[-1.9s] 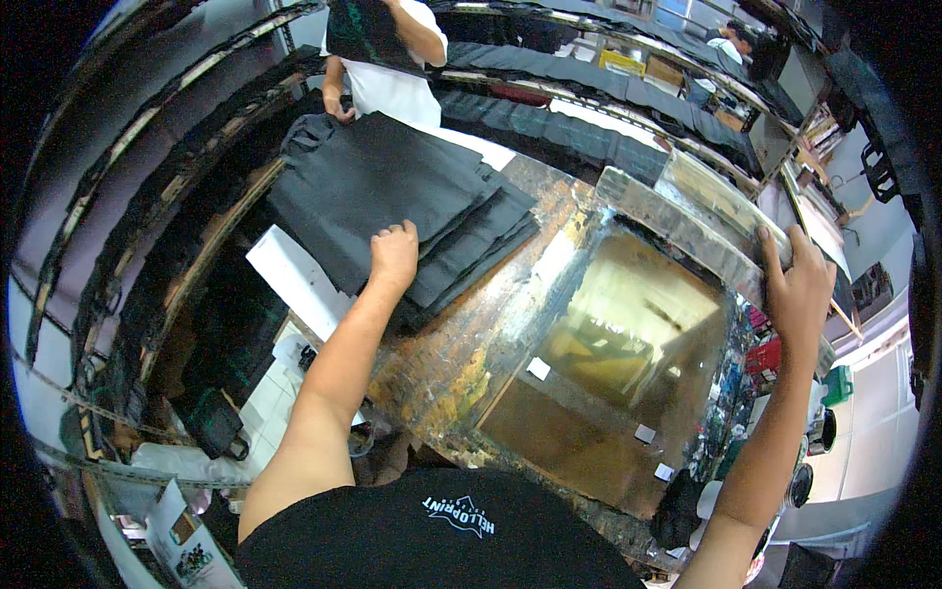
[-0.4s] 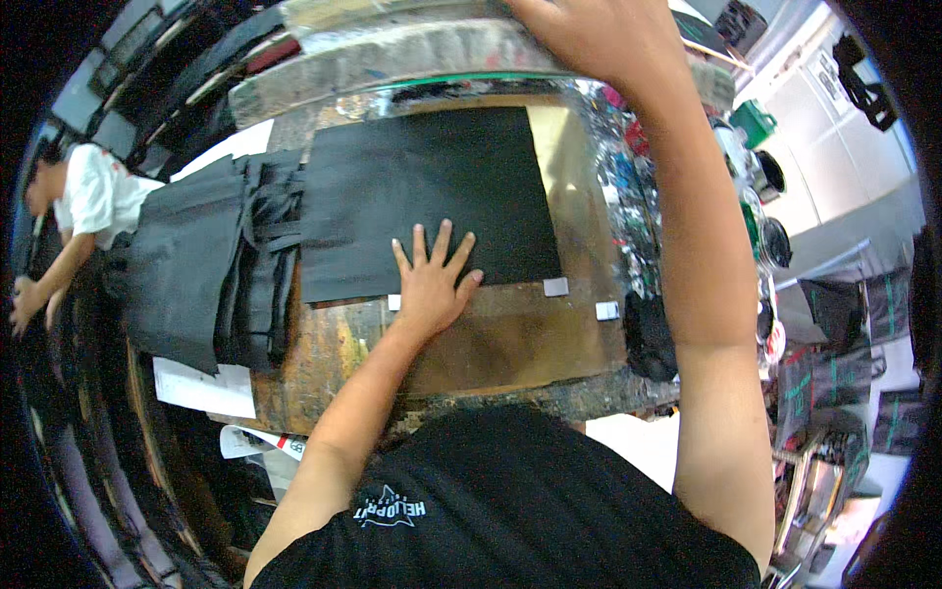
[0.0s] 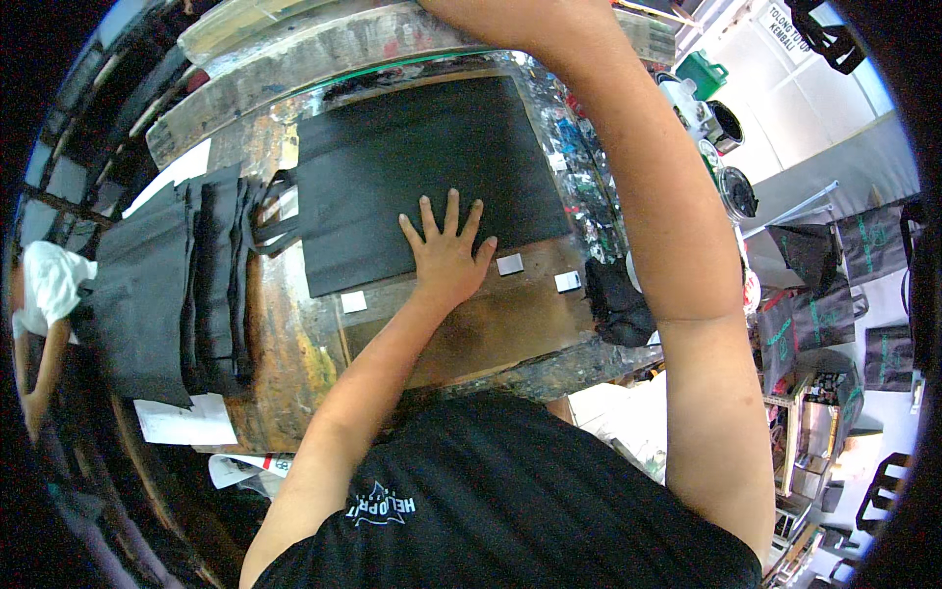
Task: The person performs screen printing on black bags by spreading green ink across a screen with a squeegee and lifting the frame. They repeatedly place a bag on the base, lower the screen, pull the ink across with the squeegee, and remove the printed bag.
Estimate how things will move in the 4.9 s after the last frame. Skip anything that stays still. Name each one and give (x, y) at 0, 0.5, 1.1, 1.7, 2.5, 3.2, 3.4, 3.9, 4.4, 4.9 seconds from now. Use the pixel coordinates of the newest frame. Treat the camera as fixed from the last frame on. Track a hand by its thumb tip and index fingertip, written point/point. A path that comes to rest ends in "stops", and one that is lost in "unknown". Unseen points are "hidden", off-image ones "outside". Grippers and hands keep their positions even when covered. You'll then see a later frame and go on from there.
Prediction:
wooden screen printing frame: (397, 52) (395, 54) (433, 164) (424, 178) stops
wooden squeegee: (339, 12) (353, 9) (422, 207) (424, 247) (408, 71) (397, 83) (390, 79) (402, 122) (428, 260) (437, 269)
black tote bag: (427, 183) (435, 184) (362, 196) (284, 215) stops
left hand: (490, 240)/(477, 202) (496, 244)/(476, 204) (347, 301)/(303, 269) (381, 326)/(312, 285) (383, 336)/(319, 297) (355, 175)/(311, 131) (381, 85)/(350, 71) (387, 134)/(352, 134) (415, 278)/(373, 276) (380, 323)/(315, 281)
right hand: outside outside (468, 212)/(468, 169) (476, 261)/(467, 222) (438, 80)/(432, 48) (432, 72)/(421, 60) (431, 71)/(422, 61) (448, 129)/(438, 102) (488, 253)/(477, 240) (478, 272)/(456, 250)

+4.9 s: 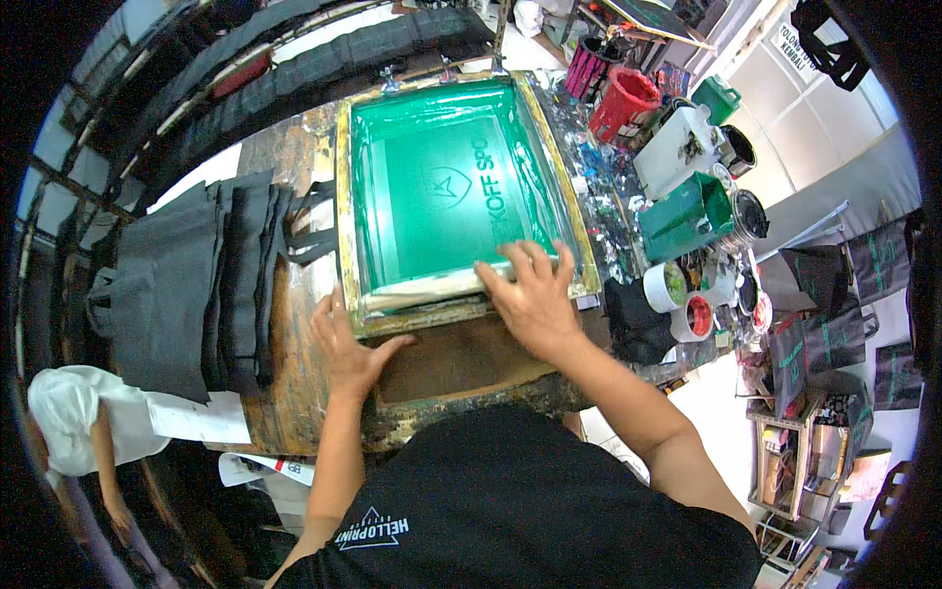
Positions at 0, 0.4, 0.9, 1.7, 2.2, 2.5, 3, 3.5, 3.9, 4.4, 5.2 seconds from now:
wooden screen printing frame: (456, 194) (454, 193) (445, 174) (425, 69) (425, 69) (399, 73) (400, 73) (422, 74) (428, 53) (435, 49) (426, 69)
wooden squeegee: (464, 283) (461, 289) (434, 140) (407, 6) (404, 5) outside (381, 5) outside outside outside (385, 17)
black tote bag: (312, 224) (312, 224) (312, 224) (455, 197) (371, 217) (245, 277) (167, 335) (167, 335) (167, 335) hidden hidden
black tote bag: (165, 289) (165, 289) (165, 289) (165, 289) (165, 289) (165, 289) (165, 289) (165, 289) (166, 292) (368, 225) (458, 204)
left hand: (405, 333)/(344, 288) (383, 346)/(350, 316) (310, 245)/(259, 213) (368, 287)/(336, 249) (221, 231)/(215, 202) (125, 332)/(117, 310) (249, 315)/(247, 314) (220, 295)/(190, 294) (205, 290)/(196, 299) (467, 173)/(455, 173) (527, 264)/(507, 215)
right hand: (503, 288)/(483, 266) (499, 297)/(482, 277) (458, 157)/(472, 99) outside outside outside outside (433, 6)/outside outside outside outside

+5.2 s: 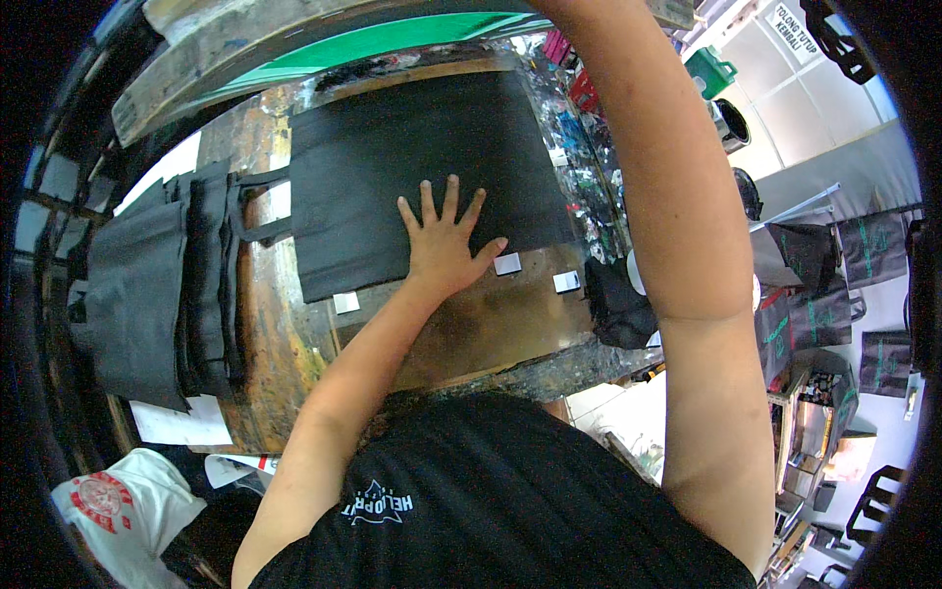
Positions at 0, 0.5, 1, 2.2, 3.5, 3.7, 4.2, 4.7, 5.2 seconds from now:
wooden screen printing frame: (383, 37) (382, 46) (424, 170) (429, 186) stops
wooden squeegee: outside outside (421, 237) (392, 73) (396, 51) (393, 57) (392, 60) (394, 54) (390, 68)
black tote bag: (427, 180) (267, 203) stops
left hand: (502, 243)/(479, 190) (364, 196)/(323, 171) (367, 318)/(301, 282) (379, 340)/(304, 290) (379, 345)/(310, 297) (378, 343)/(308, 298) (377, 342)/(311, 300) (375, 341)/(306, 295) (364, 336)/(302, 288)
right hand: outside outside (472, 242)/(450, 206) (428, 77)/(408, 50) (434, 56)/(415, 25) (430, 59)/(411, 30) (425, 63)/(407, 33) (431, 57)/(414, 29) (428, 67)/(413, 40)

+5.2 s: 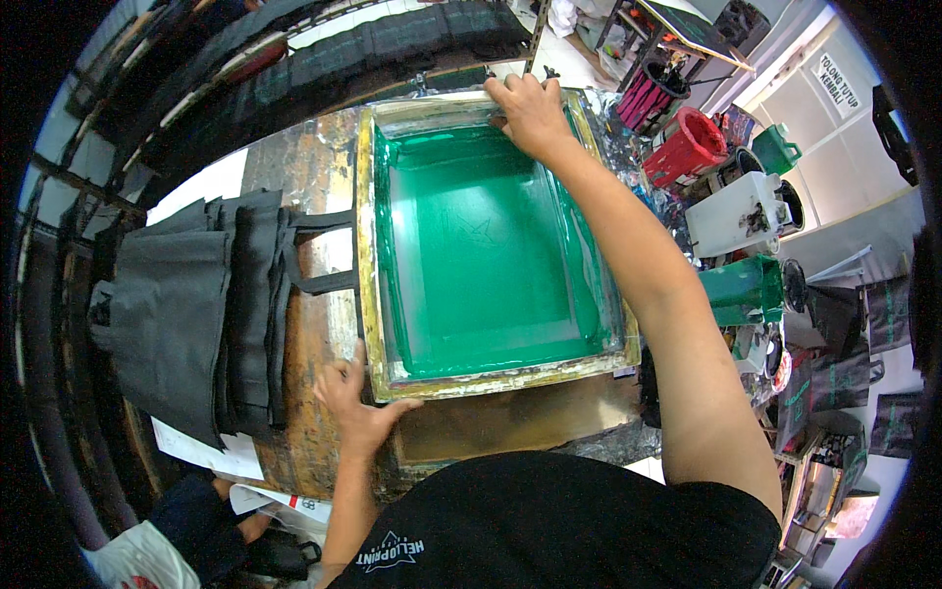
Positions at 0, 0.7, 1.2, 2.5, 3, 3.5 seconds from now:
wooden screen printing frame: (489, 247) (496, 250) (496, 250) (506, 262) (531, 155) (539, 114)
wooden squeegee: (464, 115) (467, 135) (483, 251) (508, 336) (477, 88) (500, 2)
black tote bag: (324, 250) (324, 250) (324, 250) hidden (503, 245) (484, 260)
left hand: (419, 401)/(358, 347) (453, 142)/(415, 134) (472, 265)/(428, 259) (374, 377)/(317, 338) (398, 339)/(341, 302) (308, 274)/(302, 237)
right hand: (504, 119)/(491, 87) (505, 140)/(496, 113) (535, 246)/(523, 231) (523, 369)/(574, 300) (530, 23)/(621, 59) outside

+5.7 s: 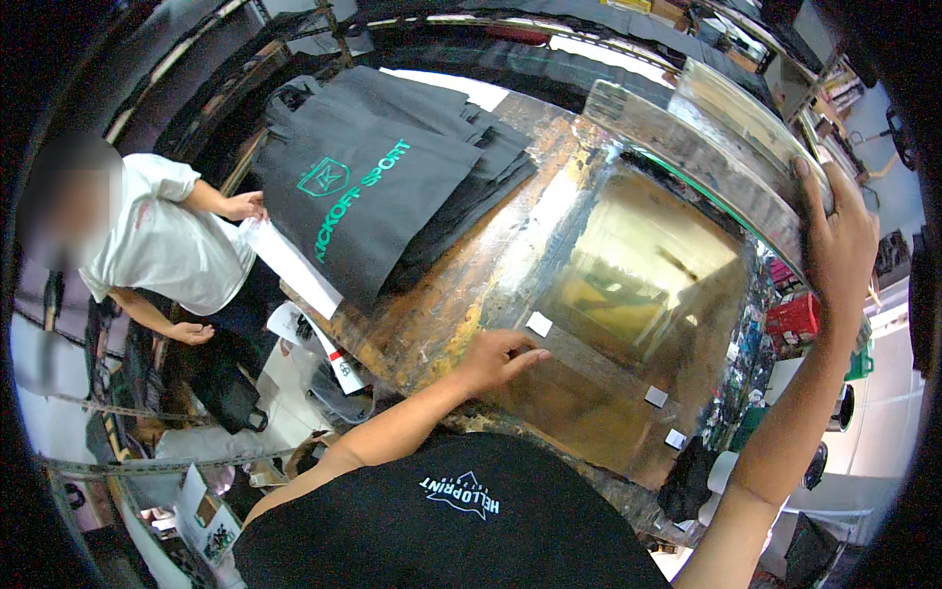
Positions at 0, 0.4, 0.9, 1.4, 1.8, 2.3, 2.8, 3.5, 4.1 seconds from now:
wooden screen printing frame: (699, 169) (699, 163) (726, 182) (734, 191) (742, 203) (756, 214) (746, 215) (649, 278) (636, 266)
wooden squeegee: (754, 130) (755, 125) (764, 132) (765, 143) (762, 160) (740, 148) (700, 238) (654, 313) (652, 331)
black tote bag: (384, 149) (384, 149) (371, 147) (396, 151) (583, 248) (639, 276) (642, 292) (540, 202) (540, 202)
left hand: (544, 356)/(534, 349) (520, 246)/(507, 235) (392, 182)/(388, 184) (473, 180)/(460, 178) (674, 290)/(667, 275) (651, 354)/(667, 313) (660, 375)/(673, 330) (559, 348)/(543, 294) (563, 359)/(535, 276)
right hand: (806, 169)/(828, 166) (804, 163)/(824, 162) (797, 161)/(817, 175) (794, 162)/(812, 163) (796, 152)/(814, 197) (794, 134)/(809, 186) (792, 144)/(809, 191) (676, 351)/(701, 317) (680, 375)/(700, 337)

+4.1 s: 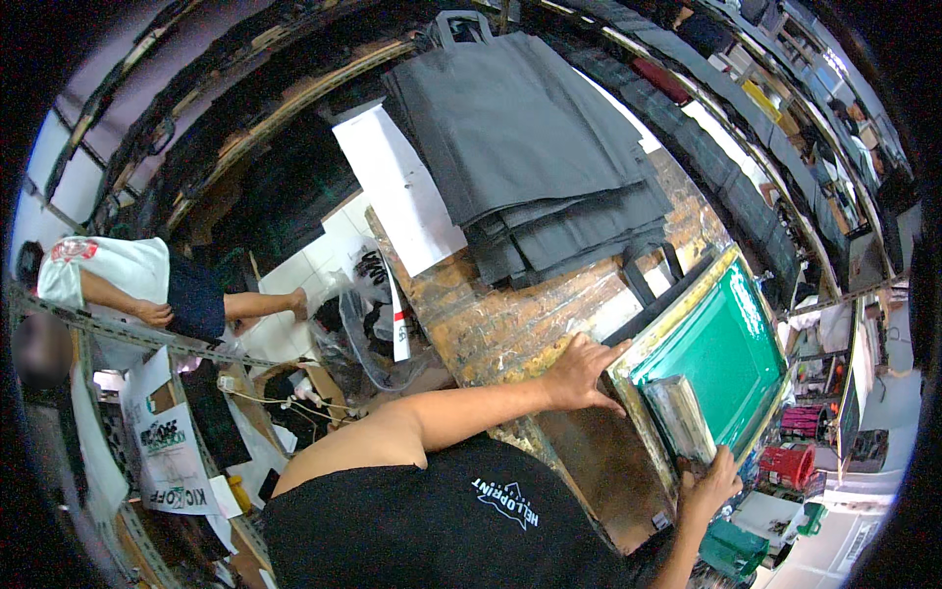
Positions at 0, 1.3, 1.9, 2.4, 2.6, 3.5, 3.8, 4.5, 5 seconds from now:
wooden screen printing frame: (706, 368) (702, 389) (702, 389) (702, 389) (702, 389) (724, 390) (756, 381) (800, 350) (799, 341)
wooden squeegee: (686, 424) (754, 318) (746, 333) (681, 413) (658, 436) (700, 439) (823, 388) (855, 355) (856, 342)
black tote bag: (651, 287) (651, 287) (651, 287) (651, 287) (651, 287) (651, 287) (651, 287) (700, 366) (545, 175)
left hand: (618, 419)/(629, 336) (667, 371)/(690, 309) (741, 333)/(736, 304) (669, 411)/(667, 383) (647, 433)/(646, 404) (628, 391)/(639, 326) (711, 347)/(710, 262) (663, 282)/(676, 266) (456, 54)/(469, 45)
right hand: (689, 470)/(721, 447) (756, 341)/(776, 324) (746, 359)/(760, 347) (692, 438)/(697, 429) (671, 460)/(677, 450) (690, 461)/(724, 448) (817, 402)/(834, 407) (864, 367)/(861, 378) (860, 370)/(868, 378)

